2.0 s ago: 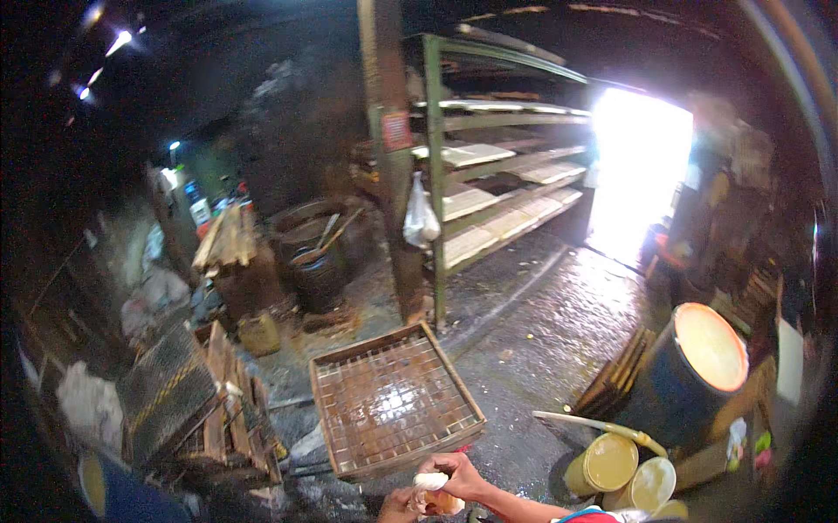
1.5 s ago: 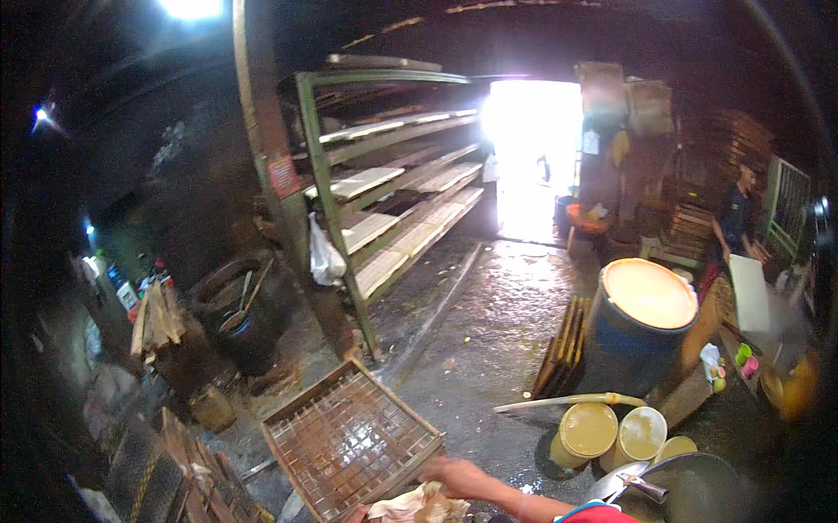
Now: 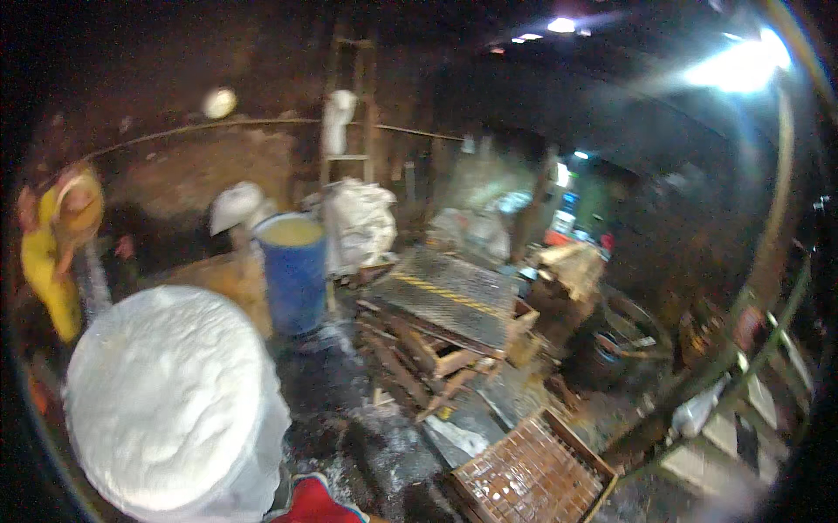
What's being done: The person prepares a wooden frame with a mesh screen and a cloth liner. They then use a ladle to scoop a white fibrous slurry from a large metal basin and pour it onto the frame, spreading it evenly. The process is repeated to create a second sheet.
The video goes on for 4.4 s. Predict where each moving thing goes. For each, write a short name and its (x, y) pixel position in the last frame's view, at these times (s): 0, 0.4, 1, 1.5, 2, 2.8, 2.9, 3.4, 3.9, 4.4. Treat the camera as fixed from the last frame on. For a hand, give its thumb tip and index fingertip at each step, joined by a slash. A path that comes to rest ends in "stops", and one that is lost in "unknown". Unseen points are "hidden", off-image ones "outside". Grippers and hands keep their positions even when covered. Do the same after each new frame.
cream cloth liner: hidden hidden (490, 511) outside outside outside outside outside outside outside
left hand: outside (495, 510)/(498, 501) (506, 483)/(507, 481) outside outside outside outside (488, 494)/(493, 492) (502, 444)/(505, 438) (508, 382)/(508, 377)
right hand: outside (532, 501)/(538, 490) outside outside outside outside outside outside unknown

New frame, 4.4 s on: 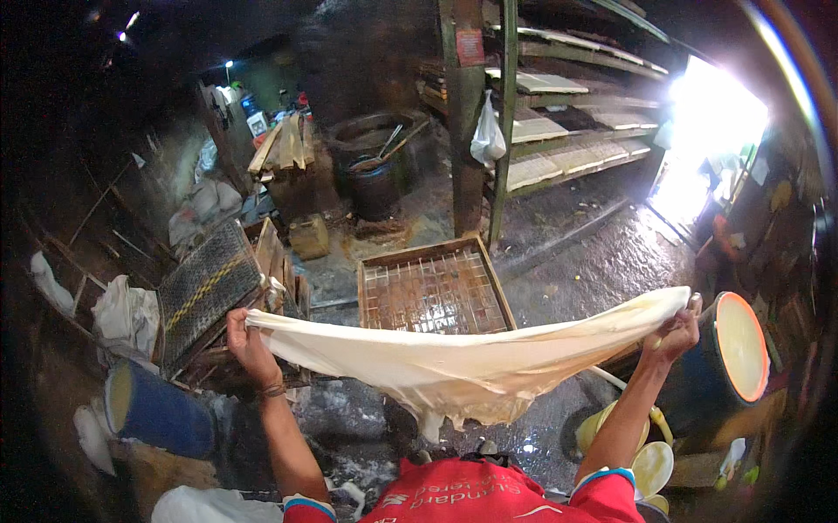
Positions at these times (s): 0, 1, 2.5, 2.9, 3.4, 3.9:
cream cloth liner: (461, 366) (419, 417) (496, 363) (471, 347) (498, 374) (506, 388)
left hand: (256, 315)/(250, 313) (454, 374)/(437, 314) (449, 364)/(448, 355) (338, 320)/(331, 320) (342, 394)/(337, 381) (286, 394)/(283, 390)
right hand: (684, 306)/(692, 288) (445, 327)/(435, 317) (597, 296)/(599, 285) (665, 244)/(670, 232) (652, 279)/(642, 261) (629, 332)/(623, 316)

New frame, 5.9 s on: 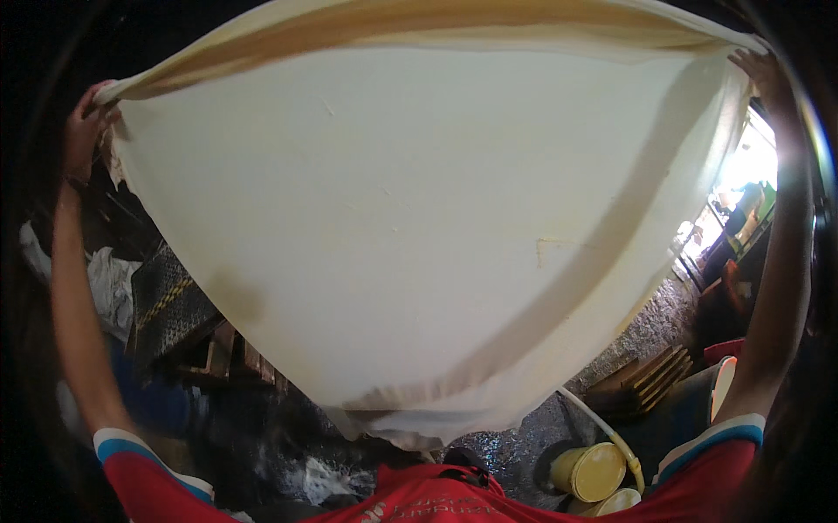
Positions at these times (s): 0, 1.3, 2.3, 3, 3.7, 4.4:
cream cloth liner: (419, 222) (419, 313) (430, 345) (425, 347) (427, 340) (446, 339)
left hand: (112, 106)/(116, 84) (312, 246)/(300, 240) (347, 301)/(357, 313) (346, 322)/(354, 326) (311, 388)/(320, 395) (332, 423)/(349, 415)
right hand: (746, 73)/(740, 50) (523, 225)/(532, 219) (492, 263)/(488, 276) (504, 309)/(493, 319) (496, 264)/(494, 271) (519, 290)/(526, 287)

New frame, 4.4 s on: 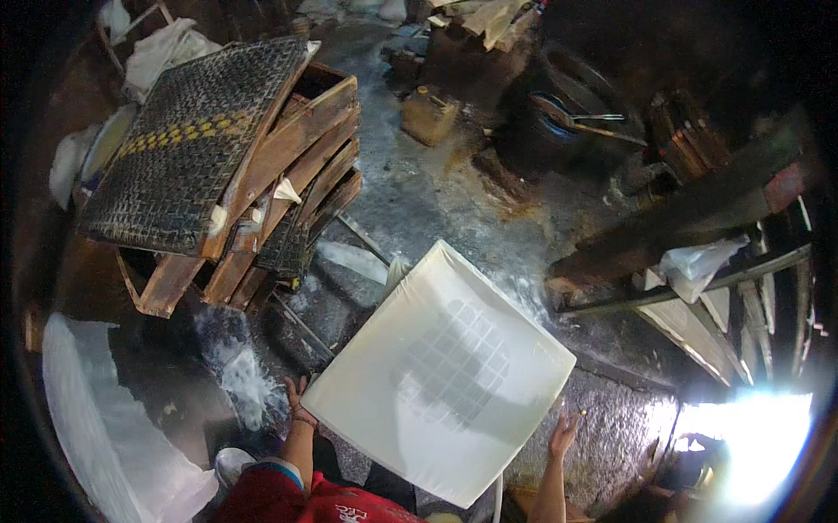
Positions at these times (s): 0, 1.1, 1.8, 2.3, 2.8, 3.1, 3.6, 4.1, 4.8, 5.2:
wide metal ladle: hidden outside outside outside outside (288, 515) outside outside (457, 442) (467, 411)
left hand: (281, 380)/(307, 374) (315, 367)/(321, 373) (329, 468)/(327, 463) outside outside outside outside (336, 468)/(332, 461) (316, 401)/(317, 395) (323, 407)/(322, 399)
right hand: (565, 415)/(572, 413) outside outside outside outside (251, 502)/(253, 501) outside outside (390, 468)/(385, 471) (395, 411)/(393, 423)

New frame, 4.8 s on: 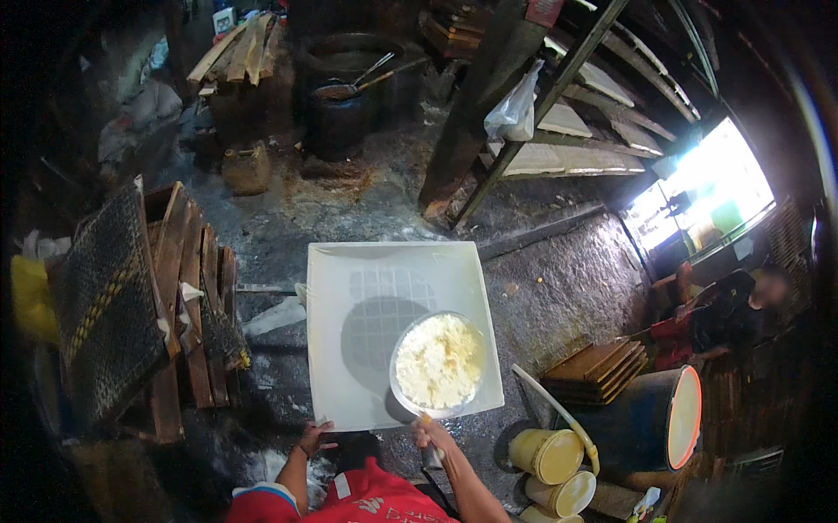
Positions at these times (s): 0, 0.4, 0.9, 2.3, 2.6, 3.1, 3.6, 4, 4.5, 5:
wide metal ladle: (439, 363) (417, 334) (509, 473) outside outside outside (466, 391) (416, 348) (379, 385) outside
left hand: (329, 425)/(328, 422) (336, 423)/(331, 419) (350, 434)/(345, 430) (471, 514)/(463, 505) (455, 501)/(449, 491) (392, 474)/(383, 458) (331, 429)/(326, 424) (340, 426)/(326, 419) (329, 433)/(318, 427) (408, 469)/(395, 461)
right hand: (417, 422)/(416, 427) (376, 377)/(381, 385) (492, 496)/(490, 503) outside outside outside (444, 450)/(445, 455) (397, 401)/(397, 404) (392, 455)/(394, 456) outside

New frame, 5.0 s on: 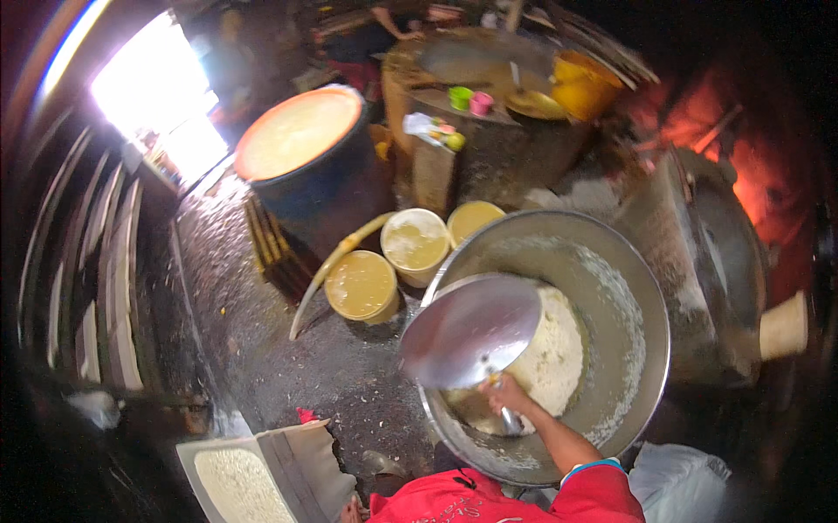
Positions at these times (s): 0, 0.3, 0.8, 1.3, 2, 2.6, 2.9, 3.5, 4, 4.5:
wide metal ladle: (469, 329) (521, 302) (477, 381) (507, 388) (340, 406) (250, 493) (242, 512) (299, 462) (521, 304) (491, 399)
left hand: (355, 494)/(358, 498) (359, 447)/(360, 452) (361, 457)/(359, 464) (375, 462)/(375, 469) (357, 516)/(365, 516) outside outside outside (373, 482)/(370, 490) (362, 494)/(349, 506)
right hand: (481, 387)/(485, 390) (551, 338)/(557, 329) (505, 412)/(507, 413) (540, 420)/(541, 419) (423, 435)/(428, 434) (290, 503)/(291, 504) outside (341, 475)/(348, 469) (554, 341)/(557, 333) (522, 420)/(524, 419)

